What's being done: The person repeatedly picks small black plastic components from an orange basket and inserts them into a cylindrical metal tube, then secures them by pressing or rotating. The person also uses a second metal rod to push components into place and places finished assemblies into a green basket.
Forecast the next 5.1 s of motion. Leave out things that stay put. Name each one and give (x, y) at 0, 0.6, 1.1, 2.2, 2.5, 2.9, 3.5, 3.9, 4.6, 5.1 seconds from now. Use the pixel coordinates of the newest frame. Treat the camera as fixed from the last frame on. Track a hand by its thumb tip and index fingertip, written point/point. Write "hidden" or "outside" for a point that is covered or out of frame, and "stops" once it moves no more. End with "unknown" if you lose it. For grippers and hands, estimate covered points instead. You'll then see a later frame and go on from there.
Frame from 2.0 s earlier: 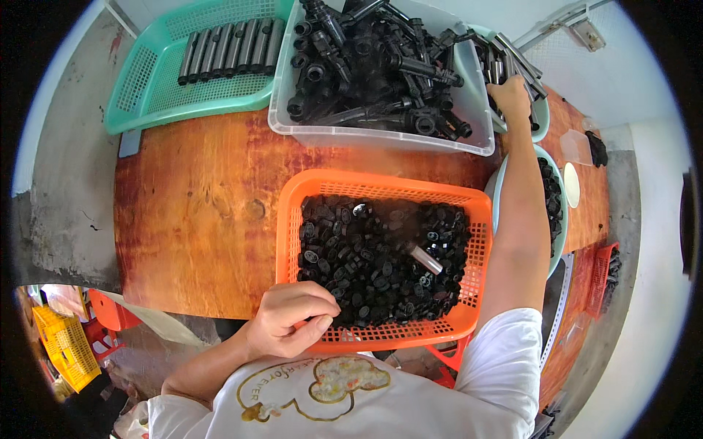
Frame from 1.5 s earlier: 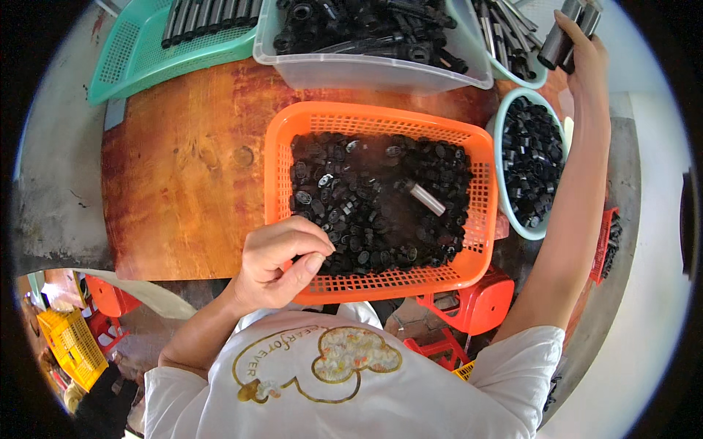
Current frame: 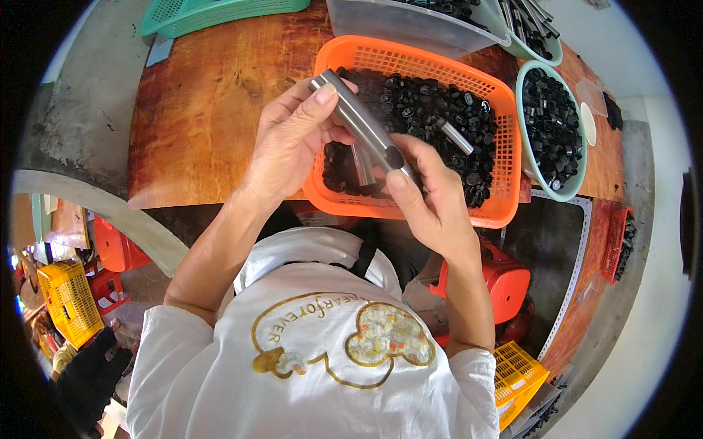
steel tube with oval side hole: (362, 126) (384, 158) (344, 140) (367, 126) (299, 107) (294, 105) (307, 107) (294, 106) (290, 116) (286, 112)
long black plastic insert: hidden hidden hidden outside (422, 76) (393, 148) (388, 154) (376, 152) (364, 157) (363, 156)
left hand: (323, 88)/(348, 85) (345, 140)/(360, 142) (362, 145)/(357, 140) (373, 150)/(375, 136) (321, 99)/(322, 90) (325, 106)/(324, 86) (334, 111)/(341, 88) (328, 127)/(334, 92) (328, 151)/(328, 115) (329, 154)/(327, 113)
right hand: (387, 175)/(394, 136) (432, 139)/(421, 111) (457, 67)/(460, 60) outside (497, 83)/(510, 72) (417, 183)/(431, 156) (397, 178)/(410, 152) (390, 172)/(384, 173) (370, 167)/(377, 195) (372, 171)/(375, 196)

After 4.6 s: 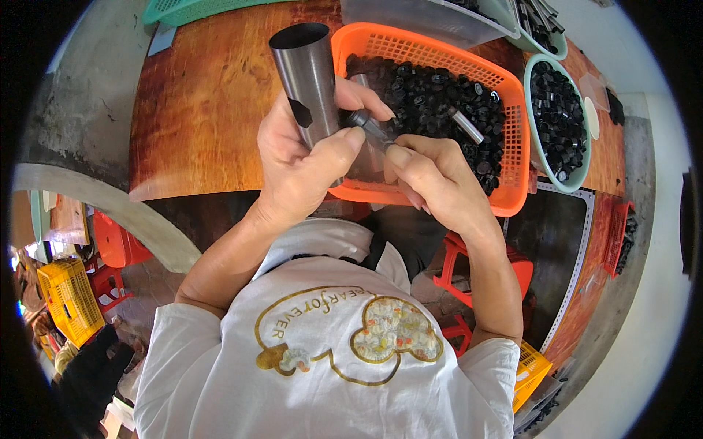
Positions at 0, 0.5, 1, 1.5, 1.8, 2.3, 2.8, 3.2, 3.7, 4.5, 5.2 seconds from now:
steel tube with oval side hole: (311, 97) (308, 91) (311, 83) (313, 84) (308, 89) (275, 61) (271, 68) (282, 68) (286, 69) (316, 56) (358, 90)
long black plastic insert: (384, 140) (385, 139) (392, 141) (393, 139) (395, 132) (383, 149) (363, 146) (361, 141) (356, 150) (365, 120) (393, 114)
left hand: (350, 132)/(351, 96) (353, 135)/(351, 94) (359, 133)/(359, 91) (361, 131)/(359, 93) (314, 56)/(359, 79) (232, 37)/(294, 30) (258, 43)/(279, 47) (269, 36)/(282, 46) (273, 35)/(282, 50) (329, 73)/(323, 68) (164, 41)/(148, 37)
right hand: (391, 151)/(394, 180) (393, 155)/(393, 181) (399, 158)/(389, 177) (402, 156)/(400, 179) (409, 148)/(407, 180) (392, 155)/(396, 189) (367, 147)/(380, 187) (365, 143)/(376, 186) (361, 143)/(368, 194) (334, 143)/(355, 93) (356, 130)/(366, 102)

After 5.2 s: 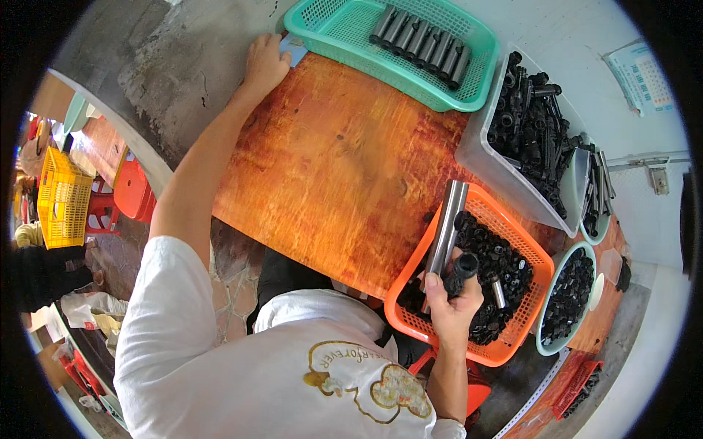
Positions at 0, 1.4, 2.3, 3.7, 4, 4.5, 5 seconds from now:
steel tube with oval side hole: (444, 241) (374, 67) (397, 62) hidden (393, 67) (392, 62) (410, 61)
long black plastic insert: (459, 277) (389, 78) (407, 67) (407, 75) (405, 71) (403, 69) (420, 72)
light blue smartphone: (291, 49) (273, 75) (264, 88) (258, 95) (255, 92) (259, 71) (277, 58)
left hand: (289, 51)/(275, 33) (283, 80)/(272, 60) (285, 76)/(271, 56) (238, 74)/(275, 71) (237, 68)/(270, 65) (269, 45)/(269, 55) (293, 63)/(273, 51)
right hand: (427, 274)/(444, 253) (377, 97)/(417, 74) (389, 72)/(409, 76) (392, 72)/(406, 78) (391, 72)/(407, 77) (384, 75)/(405, 70) (403, 79)/(418, 81)

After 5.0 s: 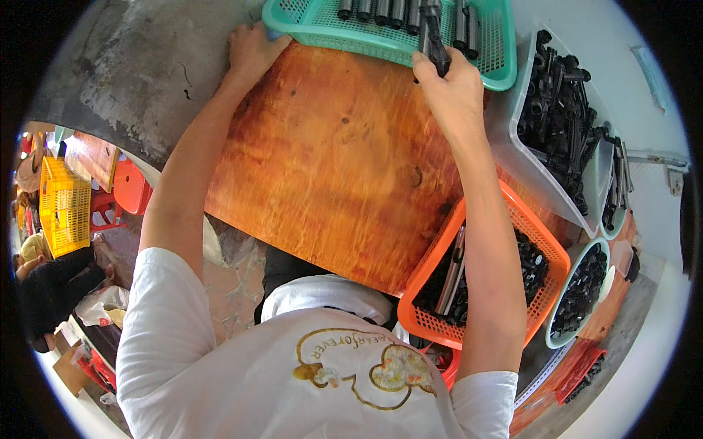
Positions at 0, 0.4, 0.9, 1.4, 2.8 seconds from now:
steel tube with oval side hole: (425, 33) (432, 32) (434, 36) (386, 64) (427, 293)
long black plastic insert: (436, 46) (445, 43) (450, 48) (417, 100) (456, 300)
left hand: (288, 38)/(265, 27) (291, 34)/(274, 19) (266, 59)/(249, 48) (281, 19)/(288, 13) (467, 256)/(479, 242)
right hand: (418, 55)/(434, 56) (425, 56)/(434, 63) (424, 56)/(433, 58) (383, 128)/(399, 102) (463, 326)/(447, 294)

